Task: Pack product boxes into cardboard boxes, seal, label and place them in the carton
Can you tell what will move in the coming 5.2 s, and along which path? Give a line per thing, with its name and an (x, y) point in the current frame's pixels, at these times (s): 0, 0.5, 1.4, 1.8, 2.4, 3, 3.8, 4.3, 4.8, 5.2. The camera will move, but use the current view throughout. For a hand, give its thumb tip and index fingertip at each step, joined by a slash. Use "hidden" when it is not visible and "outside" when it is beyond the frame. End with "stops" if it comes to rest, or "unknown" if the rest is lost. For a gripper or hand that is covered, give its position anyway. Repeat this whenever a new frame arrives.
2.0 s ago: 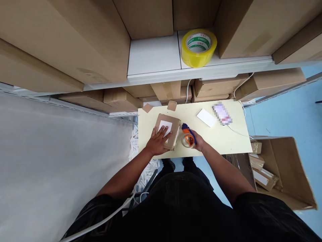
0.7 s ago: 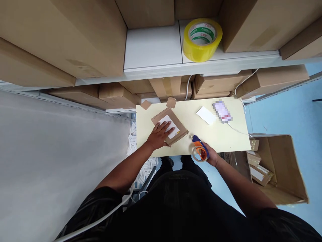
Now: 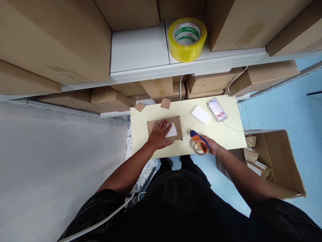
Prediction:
small flat cardboard box: (165, 130) (166, 131) (167, 132) (166, 132) (167, 134) (166, 134) (166, 140) (164, 135) stops
orange and blue tape dispenser: (199, 143) (208, 158) (200, 144) (201, 122) (130, 50) (134, 42) stops
right hand: (199, 134)/(197, 139) (204, 147)/(204, 152) (204, 145)/(205, 151) (207, 128)/(210, 133) (131, 55)/(139, 51) unknown

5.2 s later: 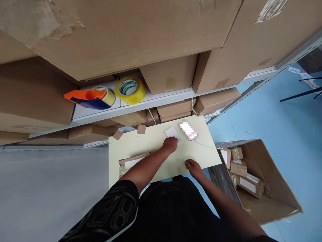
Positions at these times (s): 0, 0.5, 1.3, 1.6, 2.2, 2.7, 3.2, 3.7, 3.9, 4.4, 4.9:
white adhesive label: (173, 134) (175, 138) (177, 140) (182, 147) (184, 155) (182, 150) (183, 151) (194, 163) (187, 155) (137, 163) (88, 193)
left hand: (177, 145)/(176, 143) (170, 133)/(170, 131) (171, 139)/(172, 139) (182, 152)/(181, 150) (177, 147)/(182, 144) (177, 144)/(177, 135) (182, 139)/(178, 133) (180, 136)/(176, 134) (174, 141)/(174, 142) (121, 173)/(126, 170) (63, 232)/(84, 213)
right hand: (186, 162)/(184, 164) (186, 163)/(185, 165) (179, 144)/(178, 148) (183, 147)/(183, 150) (190, 157)/(190, 159) (186, 152)/(187, 154) (188, 153)/(189, 155) (200, 164)/(201, 169) (192, 158)/(193, 161) (147, 169)/(157, 156) (84, 208)/(96, 193)

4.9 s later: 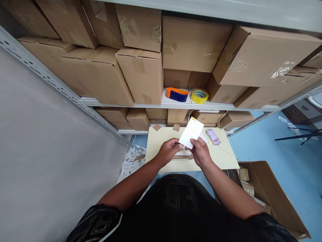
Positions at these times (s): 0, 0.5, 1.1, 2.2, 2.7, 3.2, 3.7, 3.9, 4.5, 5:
white adhesive label: (191, 132) (187, 142) (188, 147) (193, 143) (194, 145) (195, 146) (195, 146) (195, 147) (194, 146) (177, 152)
left hand: (184, 145)/(184, 145) (177, 155)/(177, 157) (177, 160)/(176, 162) (183, 157)/(181, 158) (184, 158)/(182, 160) (185, 158)/(183, 160) (184, 158)/(183, 161) (183, 159)/(183, 161) (183, 158)/(181, 160) (177, 156)/(177, 157)
right hand: (190, 139)/(189, 137) (188, 148)/(187, 145) (188, 153)/(187, 150) (193, 150)/(192, 148) (193, 151)/(192, 149) (195, 152)/(193, 151) (195, 152)/(193, 151) (194, 152)/(193, 151) (192, 152)/(191, 151) (180, 155)/(180, 157)

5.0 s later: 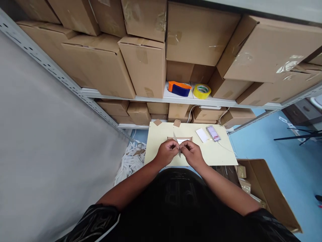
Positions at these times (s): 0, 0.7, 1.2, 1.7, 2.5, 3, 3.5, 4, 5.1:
small flat cardboard box: (180, 143) (180, 143) (180, 143) (180, 143) (180, 144) (183, 139) (225, 140) (283, 164) (296, 199)
white adhesive label: (178, 145) (170, 142) (175, 138) (181, 142) (180, 144) (183, 139) (225, 139) (283, 163) (296, 200)
left hand: (178, 148)/(178, 150) (123, 165)/(123, 168) (142, 147)/(144, 150) (173, 141)/(171, 146) (171, 141)/(167, 138) (174, 137)/(173, 134) (217, 136)/(212, 130) (278, 156)/(270, 148) (297, 172)/(287, 171)
right hand: (181, 147)/(181, 149) (178, 138)/(179, 140) (187, 143)/(186, 144) (189, 149)/(186, 147) (191, 146)/(191, 142) (197, 142)/(195, 142) (247, 150)/(238, 146) (313, 184)/(295, 177) outside/(315, 205)

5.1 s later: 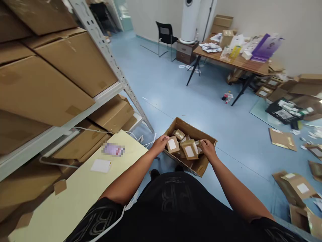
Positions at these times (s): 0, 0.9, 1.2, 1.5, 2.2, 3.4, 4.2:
left hand: (169, 137)/(170, 139) (89, 225)/(96, 217) (80, 241)/(87, 236) (84, 229)/(90, 226) outside unknown
right hand: (202, 140)/(200, 140) (136, 160)/(135, 158) (122, 156)/(120, 154) (112, 150)/(111, 151) (94, 210)/(94, 209) outside unknown

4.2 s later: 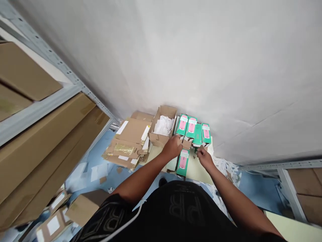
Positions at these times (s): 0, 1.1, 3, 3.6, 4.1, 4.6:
green and pink product box: (191, 128) (193, 127) outside outside outside outside
left hand: (181, 145)/(181, 137) (181, 136)/(183, 134) outside outside outside outside
right hand: (197, 151)/(196, 151) (193, 130)/(192, 132) outside outside outside outside

